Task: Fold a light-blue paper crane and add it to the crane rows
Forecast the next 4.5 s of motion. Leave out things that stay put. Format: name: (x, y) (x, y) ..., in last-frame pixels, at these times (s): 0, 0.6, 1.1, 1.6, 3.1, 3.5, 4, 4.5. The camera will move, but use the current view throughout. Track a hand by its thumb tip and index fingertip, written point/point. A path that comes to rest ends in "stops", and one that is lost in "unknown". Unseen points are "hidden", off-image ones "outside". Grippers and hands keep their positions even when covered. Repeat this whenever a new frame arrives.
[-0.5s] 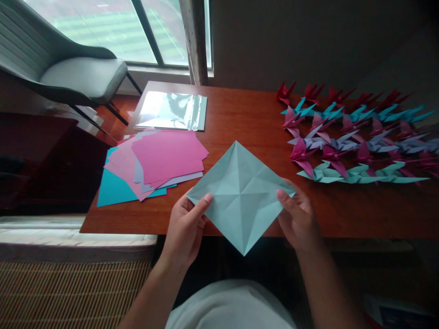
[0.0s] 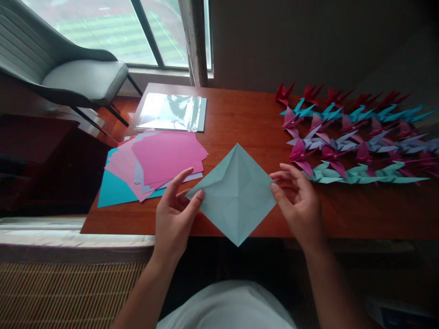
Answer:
left hand: (207, 192)/(192, 169) (221, 191)/(225, 180) (233, 198)/(238, 194) (232, 200)/(238, 186) (210, 194)/(230, 196) (208, 191)/(229, 196) (222, 199)/(223, 201) (206, 192)/(209, 221)
right hand: (272, 187)/(279, 167) (226, 213)/(231, 176) (241, 203)/(239, 176) (235, 208)/(233, 182) (245, 203)/(238, 193) (245, 204)/(239, 194) (239, 210)/(235, 194) (242, 209)/(237, 192)

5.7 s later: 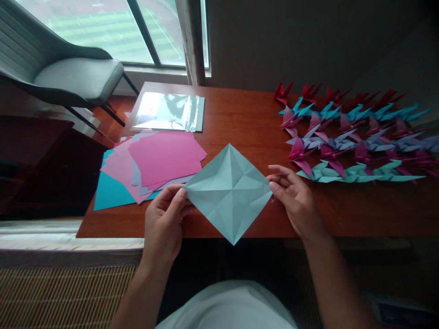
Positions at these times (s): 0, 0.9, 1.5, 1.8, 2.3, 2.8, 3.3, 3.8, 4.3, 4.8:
light-blue creased origami paper: (232, 190) (231, 192) (232, 195) (235, 194) (236, 194) (237, 196) (231, 200) (233, 200) (233, 201) (238, 199)
left hand: (189, 190)/(188, 191) (199, 191)/(188, 181) (199, 195)/(191, 186) (206, 199)/(193, 180) (207, 206)/(207, 194) (206, 204)/(210, 201) (213, 206)/(219, 204) (203, 196)/(198, 194) (198, 195)/(196, 191) (197, 197)/(198, 190)
right hand: (268, 185)/(268, 169) (275, 188)/(276, 180) (270, 195)/(267, 189) (264, 198)/(262, 192) (265, 200)/(262, 191) (266, 196)/(262, 194) (241, 204)/(237, 201) (243, 203)/(236, 204) (238, 208)/(236, 193) (246, 209)/(242, 194)

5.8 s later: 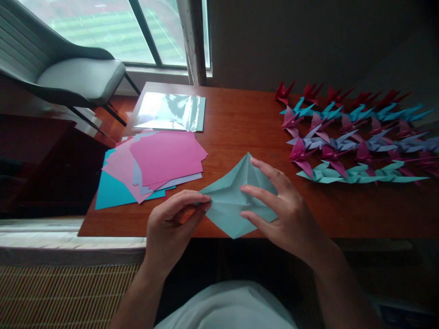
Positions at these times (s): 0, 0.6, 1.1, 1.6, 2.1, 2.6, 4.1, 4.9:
light-blue creased origami paper: (238, 198) (227, 206) (226, 206) (228, 208) (232, 201) (233, 195) (242, 188) (243, 189)
left hand: (209, 208)/(209, 202) (218, 208)/(215, 193) (210, 206)/(213, 204) (187, 195)/(186, 192) (204, 204)/(206, 201) (198, 202)/(201, 187) (234, 194)/(236, 193) (236, 193)/(239, 188)
right hand: (246, 210)/(243, 192) (225, 205)/(221, 196) (229, 204)/(225, 204) (261, 192)/(255, 193) (243, 201)/(237, 203) (258, 197)/(251, 199) (270, 182)/(269, 181) (280, 177)/(275, 183)

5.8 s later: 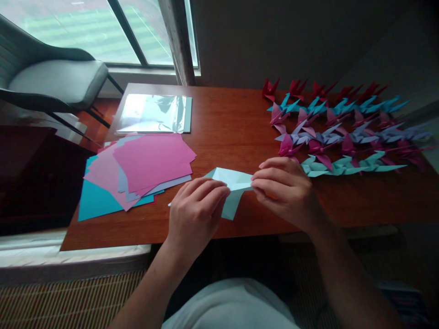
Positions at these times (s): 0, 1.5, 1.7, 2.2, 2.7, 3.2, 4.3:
light-blue creased origami paper: (233, 188) (236, 189) (230, 183) (232, 192) (236, 193) (233, 191) (224, 175)
left hand: (226, 195)/(230, 194) (190, 191)/(193, 186) (179, 188)/(195, 181) (215, 194)/(213, 189) (210, 198)/(212, 191) (205, 183)/(216, 181) (208, 181)/(213, 169)
right hand: (257, 188)/(252, 190) (271, 184)/(264, 185) (266, 184)/(261, 185) (265, 180)/(269, 166) (263, 180)/(264, 169) (255, 186)/(258, 171) (231, 203)/(227, 178)

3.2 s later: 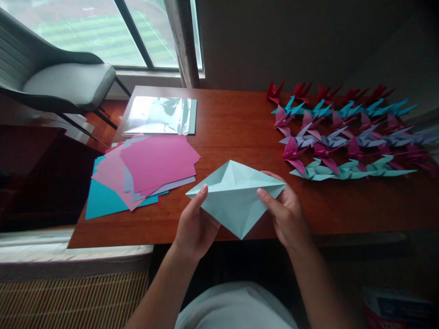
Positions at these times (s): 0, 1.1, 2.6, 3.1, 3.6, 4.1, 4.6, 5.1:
light-blue creased origami paper: (237, 193) (228, 177) (238, 189) (241, 191) (242, 193) (237, 194) (238, 191) (240, 190)
left hand: (209, 184)/(220, 183) (212, 183)/(217, 170) (218, 185)/(225, 175) (218, 183)/(227, 174) (219, 185)/(226, 179) (219, 184)/(225, 177) (220, 182)/(225, 175) (225, 183)/(229, 176)
right hand: (259, 189)/(262, 174) (235, 206)/(231, 181) (271, 213)/(271, 161) (252, 207)/(266, 161) (256, 207)/(258, 175) (250, 207)/(253, 171) (253, 199)/(256, 176) (256, 193)/(259, 179)

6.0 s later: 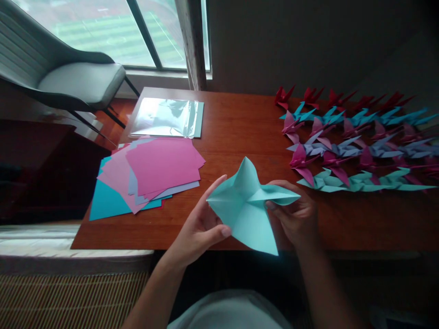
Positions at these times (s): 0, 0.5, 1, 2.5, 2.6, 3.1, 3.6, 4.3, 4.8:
left hand: (237, 227)/(227, 179) (248, 246)/(233, 188) (244, 217)/(231, 187) (238, 219)/(233, 188) (238, 220)/(235, 188) (239, 220)/(236, 186) (238, 220)/(237, 192) (236, 219)/(237, 199) (235, 214)/(236, 200)
right hand: (264, 201)/(269, 188) (263, 203)/(267, 190) (261, 206)/(265, 194) (259, 207)/(265, 196) (259, 208)/(265, 196) (260, 208)/(266, 196) (258, 209)/(262, 196) (256, 209)/(260, 196) (256, 210)/(258, 196)

